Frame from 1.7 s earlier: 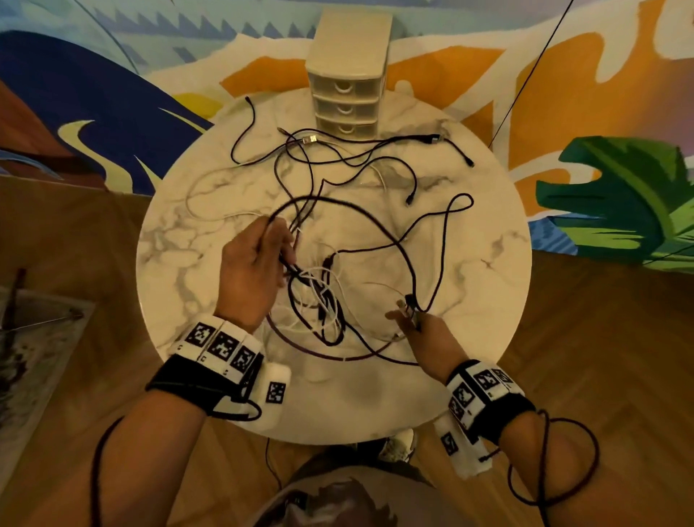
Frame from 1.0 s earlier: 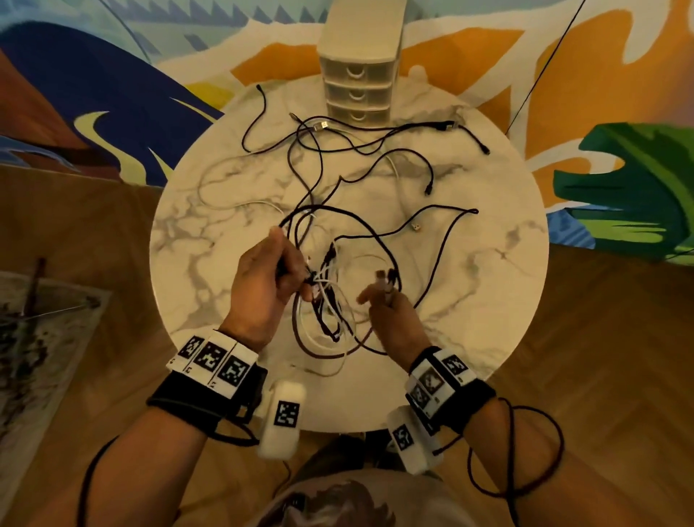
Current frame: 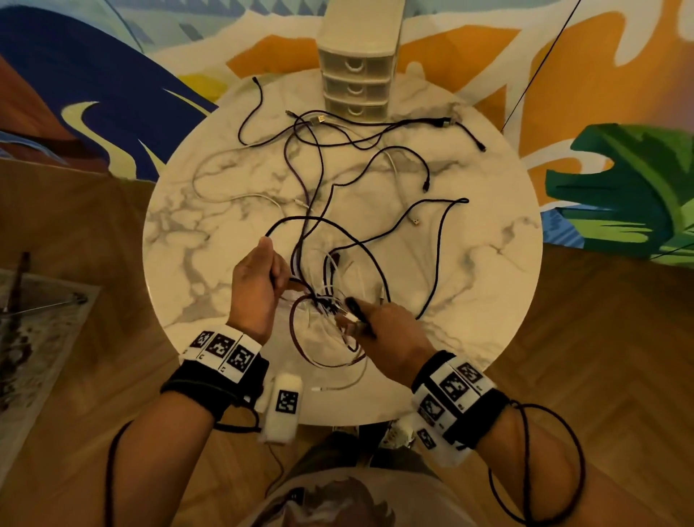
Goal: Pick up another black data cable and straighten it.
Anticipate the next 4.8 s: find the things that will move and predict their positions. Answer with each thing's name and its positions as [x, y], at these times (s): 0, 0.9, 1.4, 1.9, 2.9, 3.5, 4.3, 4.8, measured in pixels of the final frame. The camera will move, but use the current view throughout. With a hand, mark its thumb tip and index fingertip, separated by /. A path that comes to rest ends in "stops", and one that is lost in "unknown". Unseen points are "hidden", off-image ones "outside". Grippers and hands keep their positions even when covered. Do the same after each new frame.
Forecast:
bundle of black and white data cables: [374, 261] [409, 246] [397, 247] [417, 220] [449, 224] [463, 212] [462, 197] [447, 191]
tangle of white and purple cables: [325, 331] [343, 305] [333, 297] [346, 276] [331, 298] [324, 290] [341, 258] [330, 297]
left hand: [266, 237]/[277, 274] [339, 271]/[335, 271] [310, 224]/[326, 240] [339, 178]/[353, 209] [318, 255]/[328, 256] [312, 270]/[303, 275] [275, 146]/[313, 181] [258, 126]/[278, 151]
right hand: [343, 316]/[334, 301] [384, 284]/[382, 303] [378, 305]/[385, 333] [338, 325]/[349, 354] [457, 205]/[408, 200] [508, 190]/[469, 225] [360, 308]/[364, 318] [428, 256]/[410, 266]

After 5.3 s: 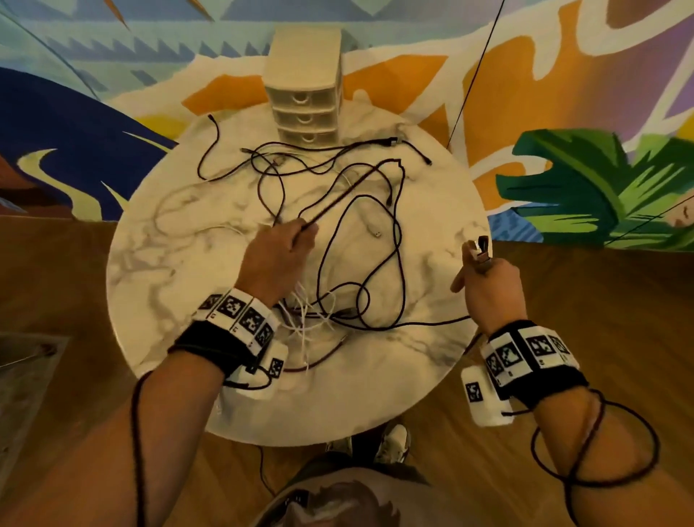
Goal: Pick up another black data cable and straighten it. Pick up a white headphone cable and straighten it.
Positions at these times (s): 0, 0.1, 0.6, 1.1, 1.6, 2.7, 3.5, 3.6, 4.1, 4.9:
bundle of black and white data cables: [396, 255] [397, 263] [407, 275] [420, 252] [417, 257] [446, 271] [419, 263] [426, 265] [440, 287] [509, 308]
black data cable with thick plug: [304, 212] [304, 212] [304, 212] [304, 212] [304, 212] [304, 212] [304, 212] [304, 212] [304, 212] [500, 188]
left hand: [314, 222]/[311, 242] [346, 259]/[336, 273] [347, 272]/[337, 272] [382, 185]/[380, 188] [422, 198]/[424, 202] [417, 327]/[396, 324] [300, 259]/[290, 268] [333, 248]/[328, 267] [360, 280]/[338, 271] [511, 132]/[520, 131]
right hand: [466, 260]/[452, 287] [472, 256]/[457, 289] [498, 280]/[487, 309] [533, 307]/[530, 316] [445, 280]/[421, 293] [496, 319]/[485, 337] [469, 311]/[461, 324] [470, 316]/[466, 330] [509, 353]/[512, 368] [585, 360]/[569, 369]

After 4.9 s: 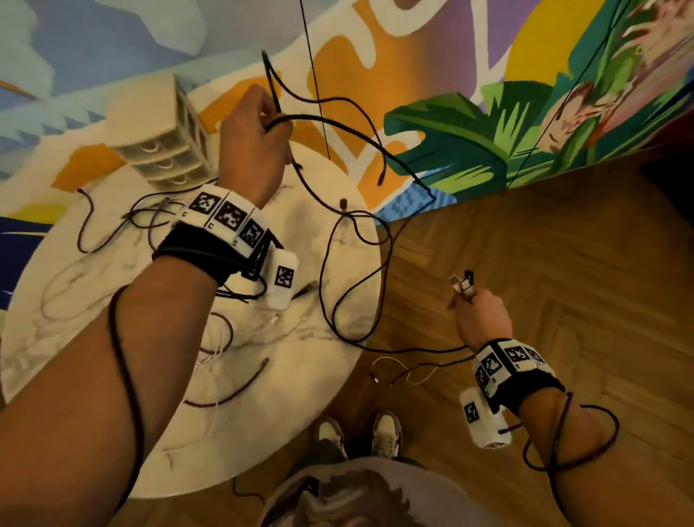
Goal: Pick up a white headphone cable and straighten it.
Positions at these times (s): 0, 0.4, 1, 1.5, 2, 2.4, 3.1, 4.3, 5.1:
bundle of black and white data cables: [363, 272] [351, 271] [358, 278] [371, 288] [369, 281] [370, 282] [448, 289] [578, 279] [455, 312]
black data cable with thick plug: [298, 174] [219, 212] [189, 288] [213, 265] [233, 190] [207, 258] [194, 292] stops
left hand: [282, 125]/[279, 123] [152, 138]/[157, 142] [302, 247]/[288, 248] [322, 215]/[314, 225] [239, 191]/[226, 197] [284, 230]/[275, 236] [408, 238]/[402, 256] [568, 306]/[565, 301] [492, 246]/[482, 249]
right hand: [457, 293]/[452, 305] [452, 289]/[445, 297] [450, 294]/[443, 303] [474, 304]/[467, 314] [473, 296]/[464, 308] [470, 293]/[462, 306] [543, 309]/[534, 318] [551, 232]/[513, 272] unknown

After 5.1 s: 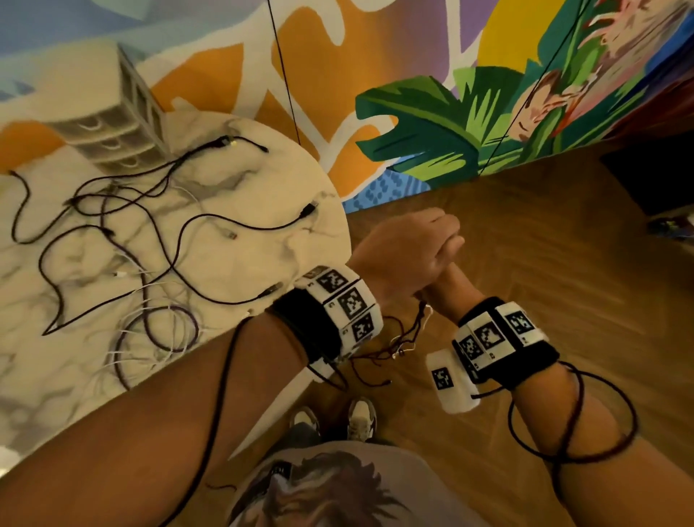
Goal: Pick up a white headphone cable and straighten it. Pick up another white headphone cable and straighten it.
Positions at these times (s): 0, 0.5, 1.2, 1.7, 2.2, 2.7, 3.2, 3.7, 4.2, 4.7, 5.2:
bundle of black and white data cables: [423, 304] [403, 321] [329, 333] [316, 319] [283, 302] [283, 308] [313, 292] [369, 282] [409, 293] [462, 297] [453, 275]
black data cable with slim plug: [165, 252] [165, 252] [165, 252] [157, 254] [178, 242] [187, 252] [224, 290] [301, 301] [332, 284] [400, 305] hidden
left hand: [459, 236]/[450, 239] [439, 261]/[418, 260] [246, 318]/[244, 305] [267, 286]/[265, 285] [259, 269]/[262, 267] [259, 279]/[275, 270] [222, 290]/[223, 297] [330, 300]/[343, 326] [357, 299]/[347, 265] [412, 280]/[410, 300] [469, 300]/[483, 267]

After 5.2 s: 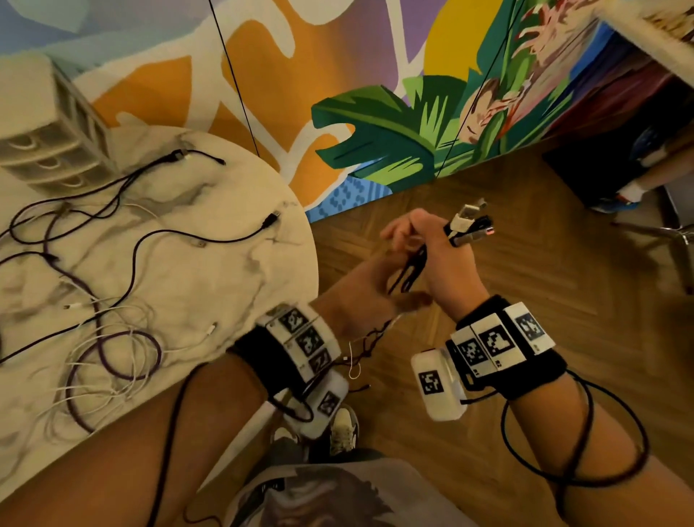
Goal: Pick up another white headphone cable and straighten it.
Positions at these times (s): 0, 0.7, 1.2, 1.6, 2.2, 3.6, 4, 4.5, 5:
bundle of black and white data cables: [412, 272] [392, 272] [363, 264] [391, 256] [386, 253] [314, 300] [285, 321] [285, 351] [275, 372]
black data cable with thick plug: [92, 318] [92, 318] [92, 318] [92, 318] [92, 318] [89, 325] [77, 329] [90, 333] [102, 334]
left hand: [429, 294]/[439, 262] [457, 194]/[427, 218] [445, 145]/[404, 161] [410, 128]/[381, 158] [379, 257]/[396, 245] [297, 288]/[305, 276] [255, 280]/[259, 275] [266, 333]/[277, 319] [239, 347]/[251, 295]
right hand: [416, 211]/[402, 249] [380, 289]/[397, 307] [382, 322]/[387, 336] [431, 313]/[432, 319] [376, 233]/[354, 233] [293, 273]/[283, 282] [252, 298]/[242, 310] [266, 338]/[259, 336] [263, 305]/[264, 347]

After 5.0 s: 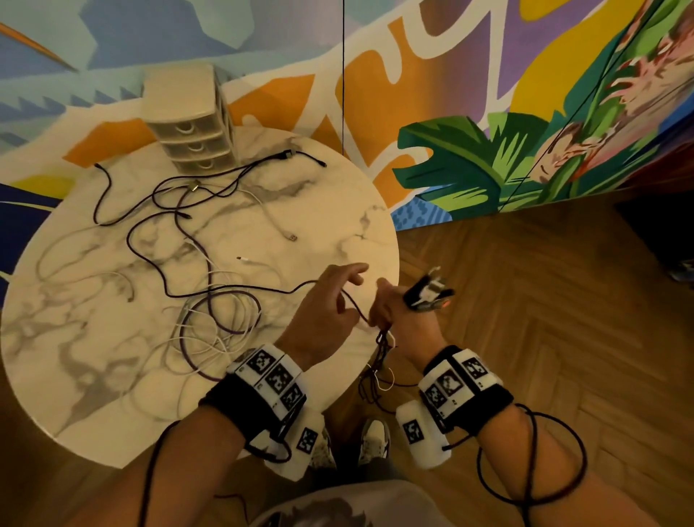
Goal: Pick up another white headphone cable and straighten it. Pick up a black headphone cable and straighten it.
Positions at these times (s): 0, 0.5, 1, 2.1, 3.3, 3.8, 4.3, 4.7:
bundle of black and white data cables: [385, 337] [421, 321] [370, 291] [465, 298] [525, 279] [511, 274] [510, 231] [534, 233]
black data cable with thick plug: [222, 287] [270, 297] [257, 260] [425, 296] hidden hidden hidden hidden
left hand: [353, 311]/[371, 268] [310, 306]/[307, 308] [341, 267]/[339, 267] [401, 324]/[384, 345] [575, 217]/[561, 230] [631, 198]/[591, 199] [547, 253]/[511, 261] [551, 241]/[540, 242]
right hand: [379, 279]/[382, 311] [458, 243]/[456, 286] [351, 249]/[351, 280] [523, 203]/[481, 225] [488, 282]/[496, 292] [479, 323]/[494, 339] [501, 281]/[501, 293] [491, 271]/[503, 288]

